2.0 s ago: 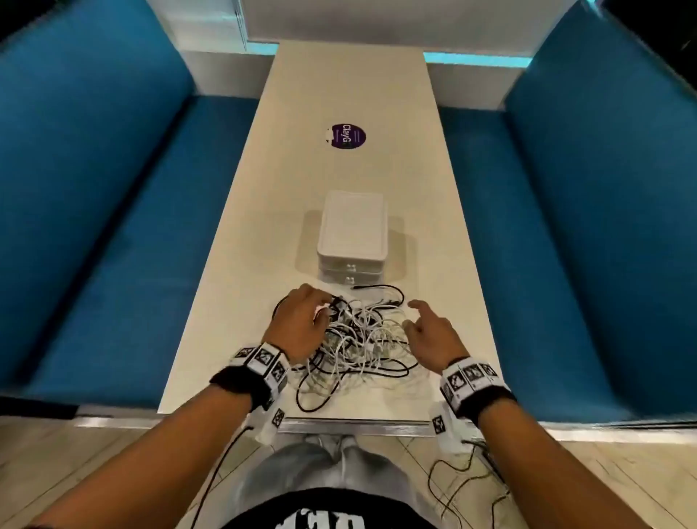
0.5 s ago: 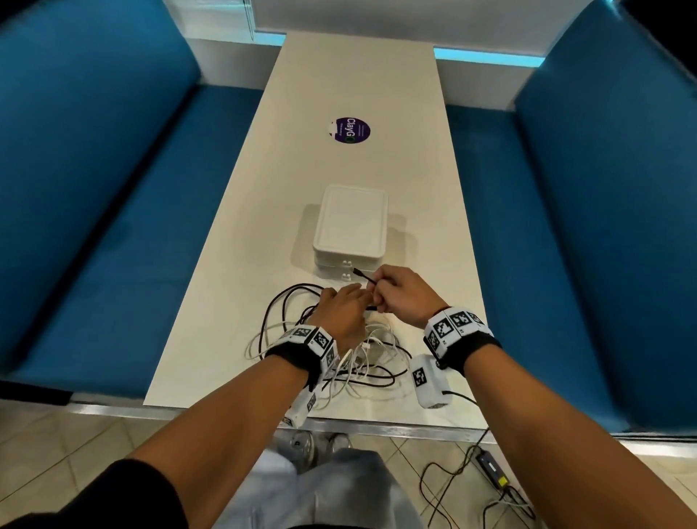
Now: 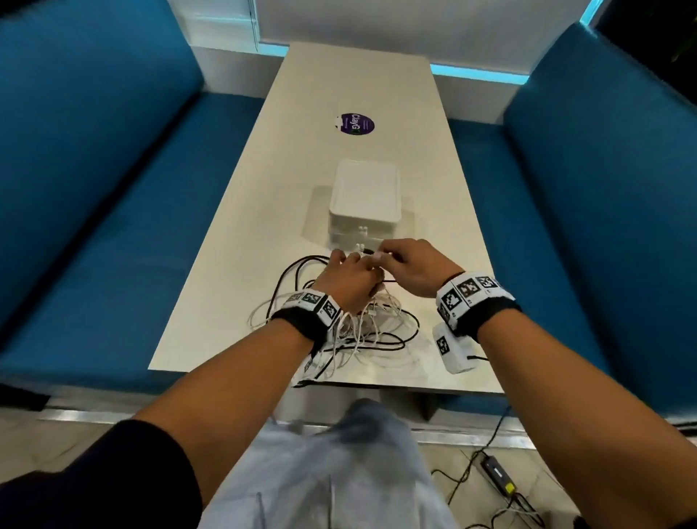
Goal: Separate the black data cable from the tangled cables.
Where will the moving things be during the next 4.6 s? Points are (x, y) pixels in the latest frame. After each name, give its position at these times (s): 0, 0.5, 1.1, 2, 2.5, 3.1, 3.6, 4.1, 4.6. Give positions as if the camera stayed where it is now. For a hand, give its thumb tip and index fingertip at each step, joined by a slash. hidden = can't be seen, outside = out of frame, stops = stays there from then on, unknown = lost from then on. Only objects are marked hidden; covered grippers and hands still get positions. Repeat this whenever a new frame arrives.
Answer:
black data cable: (383, 278) (386, 262) (406, 270) (406, 280) (395, 266) (410, 268) (396, 269) (410, 278) (406, 274)
left hand: (381, 281)/(379, 271) (370, 272)/(372, 271) (364, 284)/(361, 280) (375, 288)/(381, 284) (394, 283)/(379, 284) (368, 287)/(384, 277) (384, 285)/(377, 279) (362, 284)/(376, 285) (377, 285)/(388, 271)
right hand: (377, 254)/(379, 267) (397, 275)/(390, 266) (440, 265)/(443, 269) (425, 274)/(430, 276) (400, 268)/(401, 274) (432, 269)/(435, 262) (400, 271)/(405, 275) (432, 276)/(431, 266) (398, 279)/(399, 276)

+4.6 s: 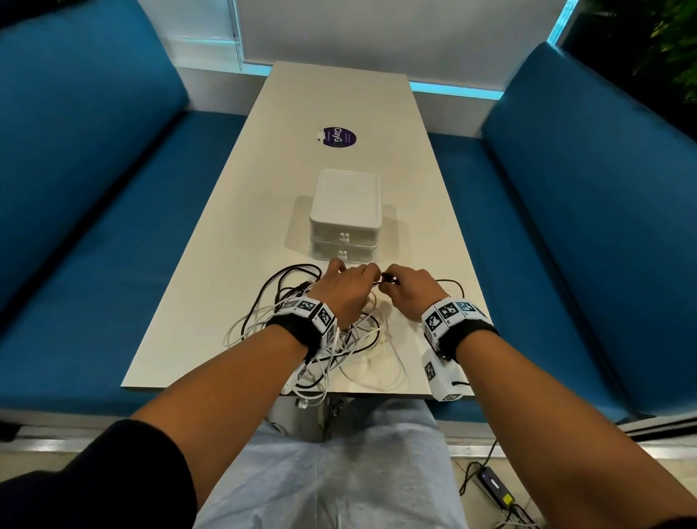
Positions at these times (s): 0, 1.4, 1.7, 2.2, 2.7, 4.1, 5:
black data cable: (389, 279) (386, 290) (395, 292) (405, 283) (417, 279) (435, 283) (418, 277)
left hand: (360, 291)/(371, 277) (357, 295)/(354, 298) (354, 301)/(348, 300) (350, 298)/(350, 296) (352, 297)/(352, 291) (352, 302)/(349, 297) (342, 300)/(348, 295)
right hand: (381, 284)/(383, 282) (390, 294)/(391, 302) (418, 288)/(416, 299) (441, 284)/(445, 285) (377, 296)/(383, 299) (375, 301)/(379, 304) (380, 300)/(379, 298)

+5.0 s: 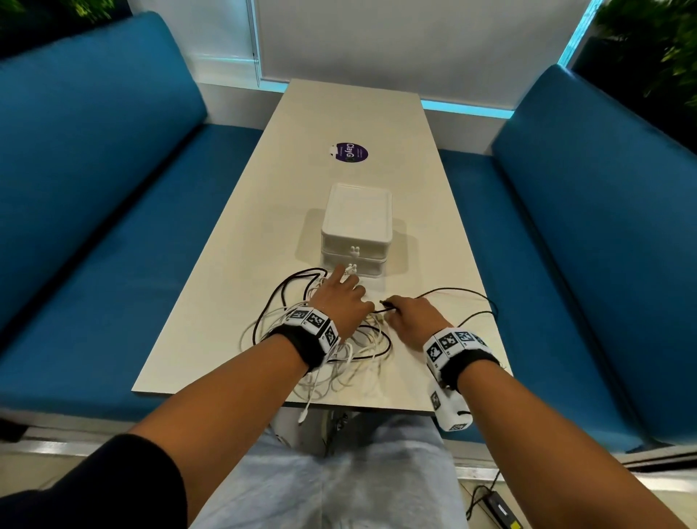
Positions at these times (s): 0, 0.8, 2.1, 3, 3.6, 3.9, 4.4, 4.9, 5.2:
black data cable: (427, 292) (391, 307) (411, 300) (382, 299) (427, 293) (388, 297) (399, 319) (387, 288) (375, 288)
left hand: (350, 313)/(356, 308) (354, 317)/(352, 308) (363, 294)/(367, 280) (351, 306)/(372, 287) (371, 303)/(360, 298) (373, 308)/(364, 305) (372, 320)/(362, 314) (366, 323)/(362, 321) (366, 320)/(365, 312)
right hand: (388, 313)/(387, 311) (405, 305)/(417, 319) (417, 311)/(413, 314) (371, 309)/(372, 307) (414, 298)/(426, 319) (387, 290)/(389, 317) (418, 307)/(424, 313) (388, 296)/(381, 303) (373, 293)/(372, 309)

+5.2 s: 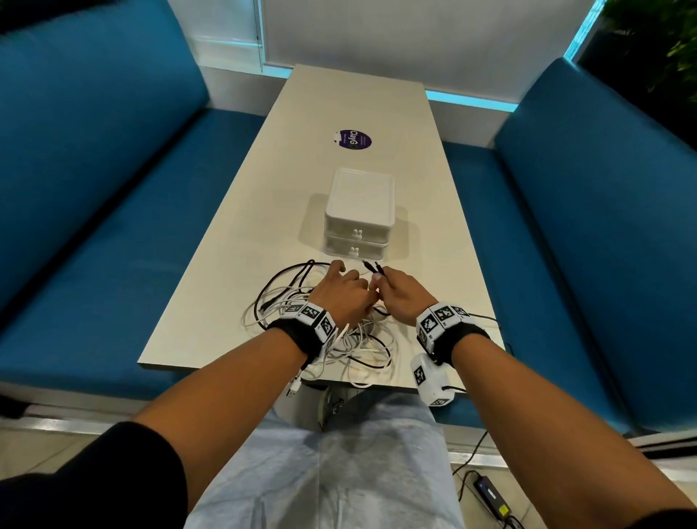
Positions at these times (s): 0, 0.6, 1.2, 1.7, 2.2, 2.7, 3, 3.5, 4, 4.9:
black data cable: (377, 270) (376, 277) (394, 298) (392, 295) (391, 293) (402, 295) (396, 296) (397, 292) (397, 287) (408, 289)
tangle of white cables: (338, 332) (338, 331) (335, 329) (336, 325) (332, 323) (332, 321) stops
left hand: (367, 301)/(366, 294) (375, 310)/(369, 295) (369, 308)/(368, 288) (357, 308)/(378, 292) (386, 294)/(375, 294) (372, 297)/(368, 297) (367, 298)/(365, 294) (376, 289)/(361, 296) (368, 300)/(389, 278) (363, 294)/(366, 299)
right hand: (375, 275)/(373, 291) (365, 283)/(375, 293) (409, 270)/(409, 280) (394, 276)/(395, 287) (393, 279)/(400, 286) (423, 277)/(427, 284) (412, 283)/(417, 291) (412, 282)/(420, 288) (411, 281)/(419, 287) (442, 283)/(448, 291)

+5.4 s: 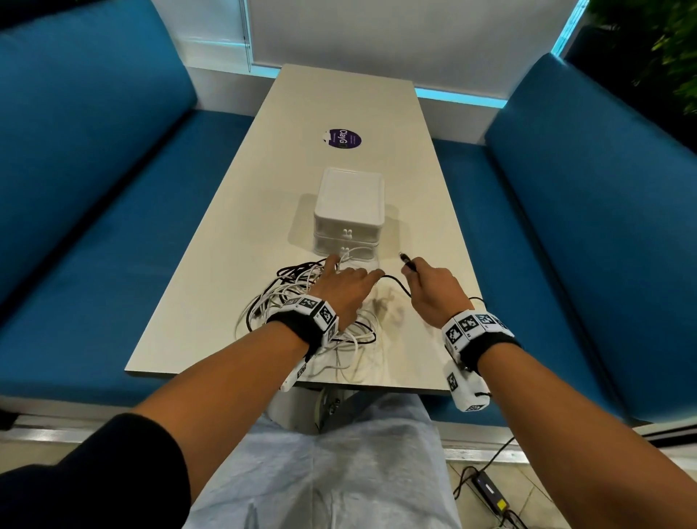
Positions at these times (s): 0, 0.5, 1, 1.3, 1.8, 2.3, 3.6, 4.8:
black data cable: (396, 280) (387, 277) (397, 280) (400, 287) (387, 283) (377, 284) (389, 288) (388, 290)
left hand: (345, 301)/(379, 270) (370, 285)/(363, 286) (355, 288)/(353, 290) (334, 293)/(355, 276) (362, 289)/(361, 286) (356, 290)/(361, 289) (347, 291)/(350, 289) (348, 285)/(340, 288)
right hand: (407, 271)/(411, 275) (397, 277)/(399, 277) (434, 276)/(435, 284) (447, 287)/(446, 296) (401, 286)/(405, 275) (384, 290)/(370, 284) (409, 285)/(411, 281) (418, 289)/(421, 300)

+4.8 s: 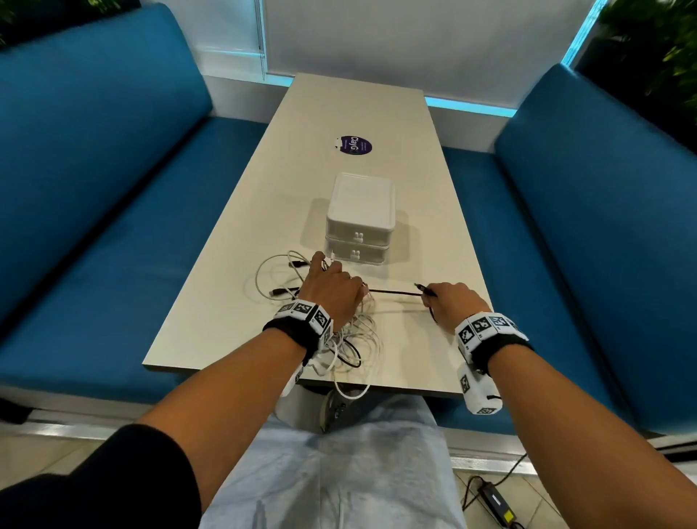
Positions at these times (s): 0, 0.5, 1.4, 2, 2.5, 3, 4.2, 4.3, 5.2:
black data cable: (397, 292) (374, 287) (376, 280) (373, 276) (376, 280) (377, 280) (380, 281) (378, 280) (385, 285)
left hand: (359, 286)/(351, 290) (357, 287)/(356, 285) (359, 286)/(354, 267) (335, 286)/(339, 271) (346, 289)/(338, 281) (350, 284)/(336, 279) (344, 289)/(349, 259) (346, 283)/(345, 252) (372, 284)/(370, 281)
right hand: (428, 292)/(430, 303) (375, 293)/(372, 296) (403, 283)/(401, 290) (405, 276)/(402, 284) (404, 278)/(405, 284) (406, 280)/(407, 285) (406, 285)/(408, 290) (405, 286)/(408, 291) (403, 289)/(399, 297)

